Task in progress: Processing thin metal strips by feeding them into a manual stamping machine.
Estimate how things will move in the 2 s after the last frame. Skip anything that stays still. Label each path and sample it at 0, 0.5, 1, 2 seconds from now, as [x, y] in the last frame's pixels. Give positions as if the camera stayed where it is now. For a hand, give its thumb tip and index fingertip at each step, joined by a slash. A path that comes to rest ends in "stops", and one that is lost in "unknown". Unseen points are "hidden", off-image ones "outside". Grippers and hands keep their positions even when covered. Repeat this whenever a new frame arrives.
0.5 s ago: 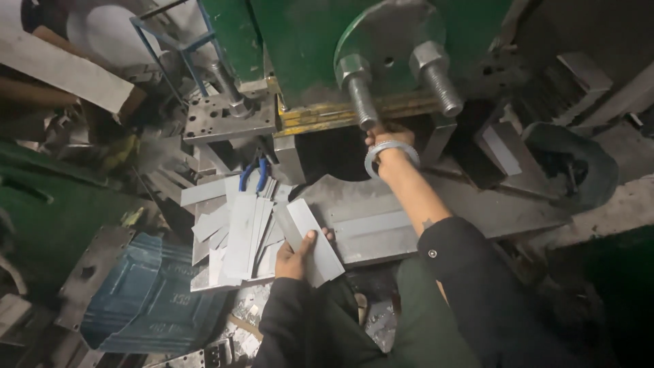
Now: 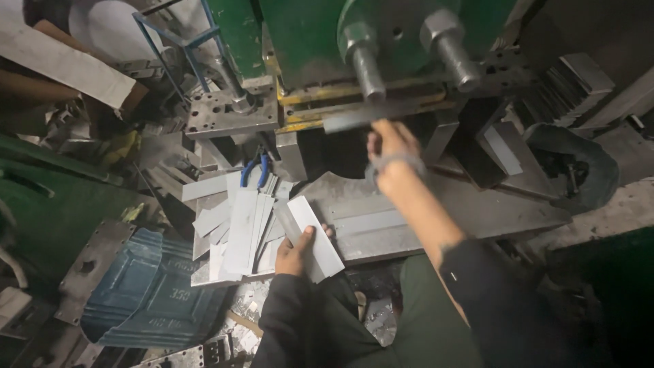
thin metal strip: [370, 116] [378, 221] [372, 224] [372, 224]
thin metal strip: [316, 236] [325, 232] [364, 161] [356, 109]
right hand: [375, 126]/[380, 133] [377, 227]/[381, 235] [363, 168]/[370, 168] [391, 115]/[384, 117]

